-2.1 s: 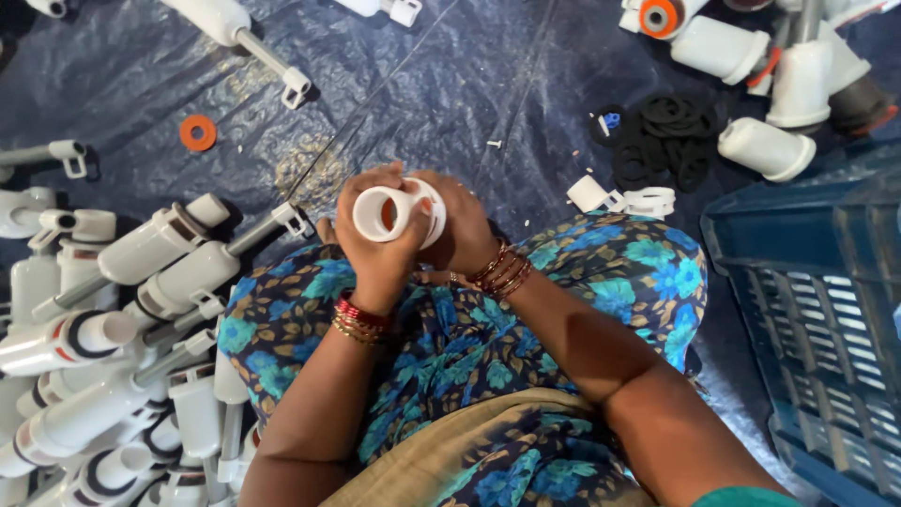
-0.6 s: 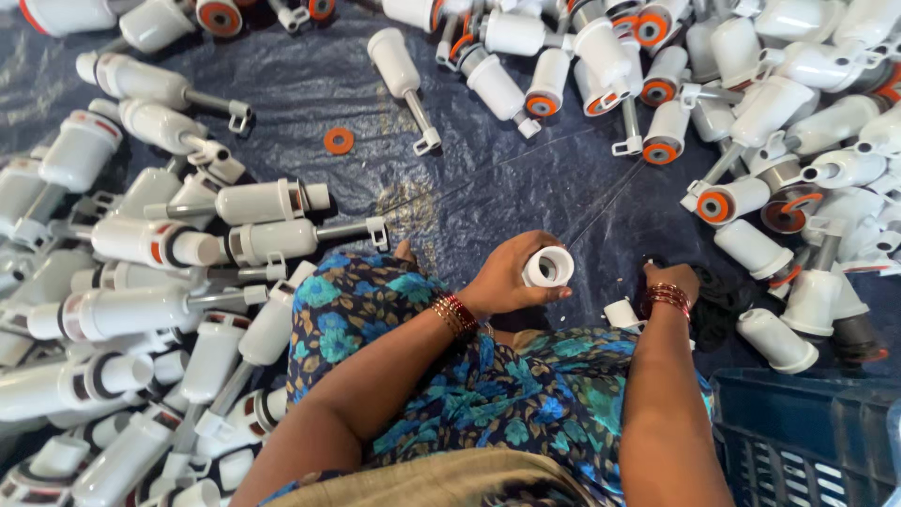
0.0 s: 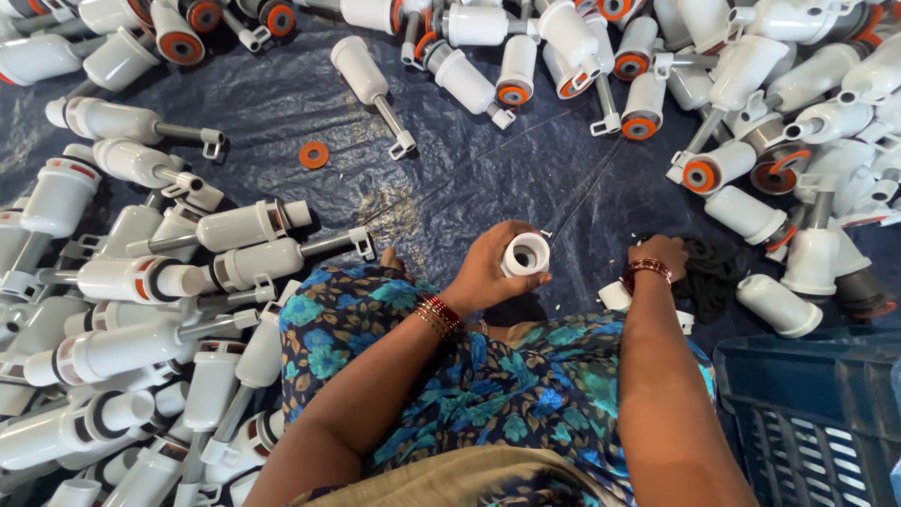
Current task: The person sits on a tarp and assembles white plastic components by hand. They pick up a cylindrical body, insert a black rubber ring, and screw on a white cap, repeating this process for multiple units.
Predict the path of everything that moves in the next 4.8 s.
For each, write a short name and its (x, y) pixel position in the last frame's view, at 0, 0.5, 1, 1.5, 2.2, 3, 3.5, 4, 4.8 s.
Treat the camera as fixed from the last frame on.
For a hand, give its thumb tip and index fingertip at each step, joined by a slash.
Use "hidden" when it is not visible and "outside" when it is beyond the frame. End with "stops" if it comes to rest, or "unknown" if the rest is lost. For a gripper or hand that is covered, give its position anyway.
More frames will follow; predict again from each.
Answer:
white flush valve assembly with threaded cap: (525, 255) (525, 256) (537, 267) (543, 274) (546, 258) (528, 265) (539, 253) (485, 239) hidden
black rubber ring: hidden hidden (551, 263) (545, 270) (547, 256) (528, 262) hidden hidden hidden
left hand: (548, 282)/(536, 238) (548, 281)/(538, 237) (530, 280)/(544, 244) (537, 278)/(545, 238) (527, 256)/(540, 227) (528, 273)/(528, 223) (540, 277)/(531, 221) (496, 256)/(487, 221) (442, 155)/(409, 112)
right hand: (627, 247)/(653, 246) (682, 235)/(687, 238) (576, 260)/(572, 246) (570, 262)/(560, 254) (550, 272)/(557, 233) (551, 285)/(549, 231) (541, 272)/(540, 233) (583, 249)/(563, 214) (543, 236)/(542, 233)

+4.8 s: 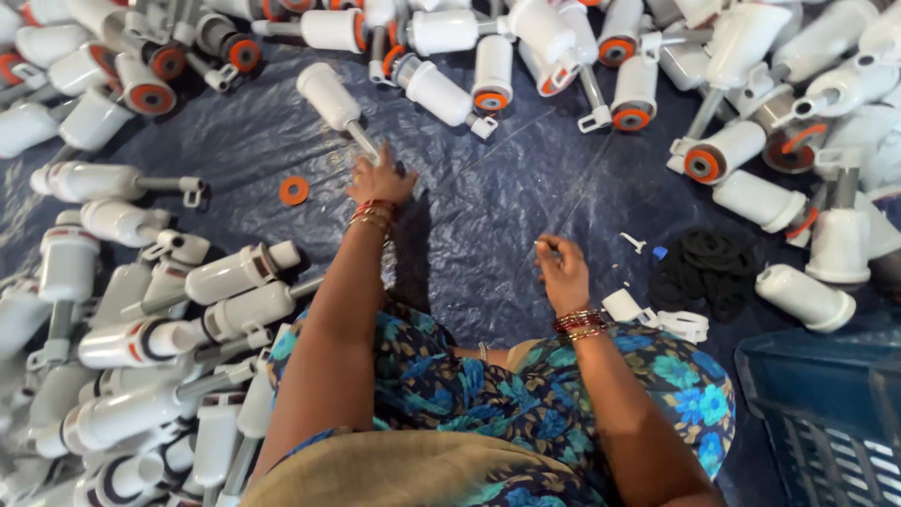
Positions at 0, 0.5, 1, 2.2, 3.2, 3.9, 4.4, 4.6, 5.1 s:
white valve body with grey stem and orange seal: (332, 100) (402, 139) (524, 260) (505, 235) (490, 217) (509, 230) stops
white slotted threaded cap: hidden hidden hidden hidden (558, 272) (522, 284) (527, 286) (528, 288) (523, 293)
left hand: (424, 169)/(385, 129) (372, 117)/(350, 116) (420, 220)/(436, 236) (510, 284)/(513, 258) (494, 238)/(498, 223) (516, 261)/(525, 251) (523, 269)/(527, 248) (525, 275)/(527, 252) (523, 277)/(525, 251)
right hand: (539, 243)/(539, 238) (531, 233)/(531, 235) (560, 285)/(573, 224) (517, 299)/(511, 254) (559, 297)/(593, 263) (546, 276)/(546, 254) (545, 273)/(541, 257) (544, 275)/(541, 259) (540, 279)/(538, 262)

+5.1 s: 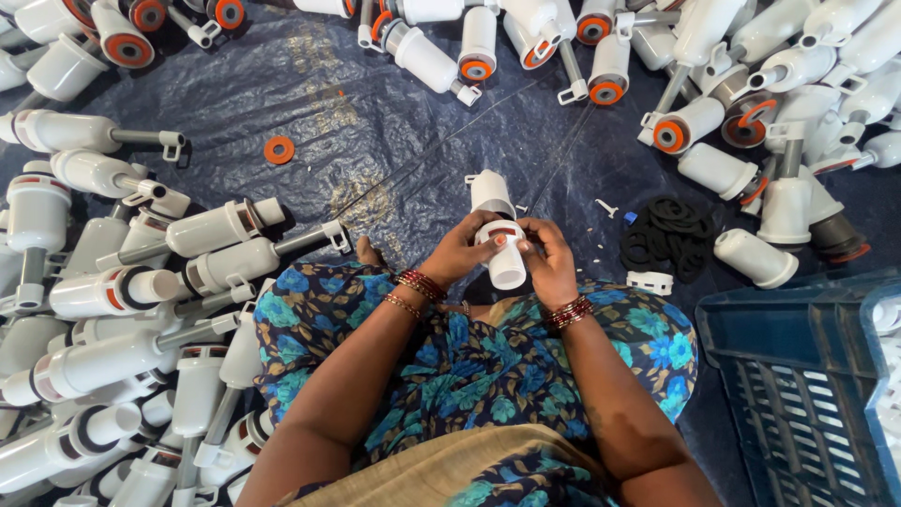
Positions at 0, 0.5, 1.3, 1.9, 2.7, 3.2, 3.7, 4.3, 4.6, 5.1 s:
white slotted threaded cap: (504, 255) (505, 245) (500, 258) (496, 272) (505, 262) (494, 255) (490, 266) (490, 269) (476, 247) (486, 258)
left hand: (505, 239)/(506, 217) (497, 227)/(501, 212) (499, 240)/(500, 220) (496, 252)/(494, 238) (507, 243)/(499, 221) (485, 236)/(487, 217) (486, 247)/(489, 232) (490, 253)/(486, 234) (465, 222)/(468, 213) (478, 238)/(480, 224)
right hand: (520, 241)/(518, 225) (523, 235)/(523, 219) (511, 244)/(515, 226) (507, 256)/(505, 239) (516, 239)/(512, 222) (513, 243)/(510, 226) (503, 248)/(500, 230) (498, 250)/(500, 228) (512, 263)/(540, 222) (504, 250)/(505, 234)

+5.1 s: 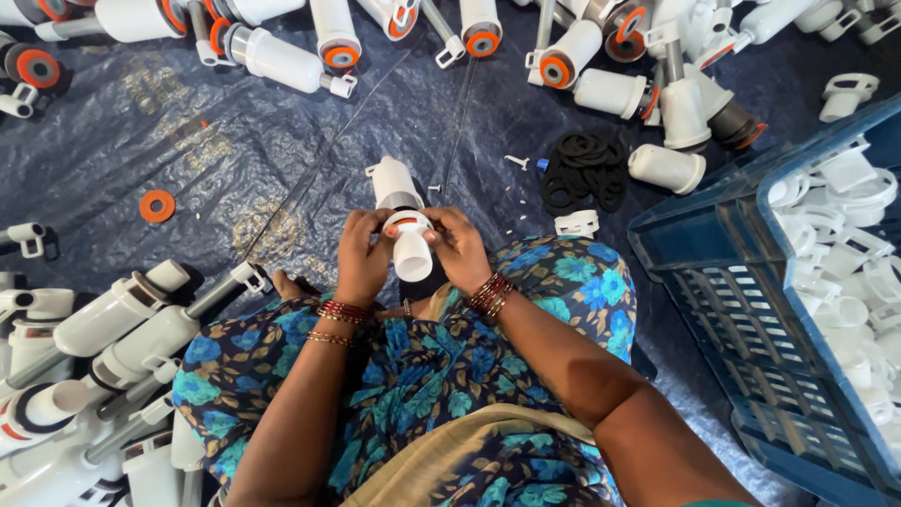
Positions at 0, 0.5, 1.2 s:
white valve body with grey stem and orange seal: (394, 186) (394, 189) (415, 240)
white slotted threaded cap: (410, 246) (414, 261) (441, 324)
left hand: (393, 230)/(391, 215) (403, 240)/(400, 225) (431, 316)/(424, 295)
right hand: (425, 233)/(422, 215) (412, 247)/(416, 224) (440, 318)/(434, 290)

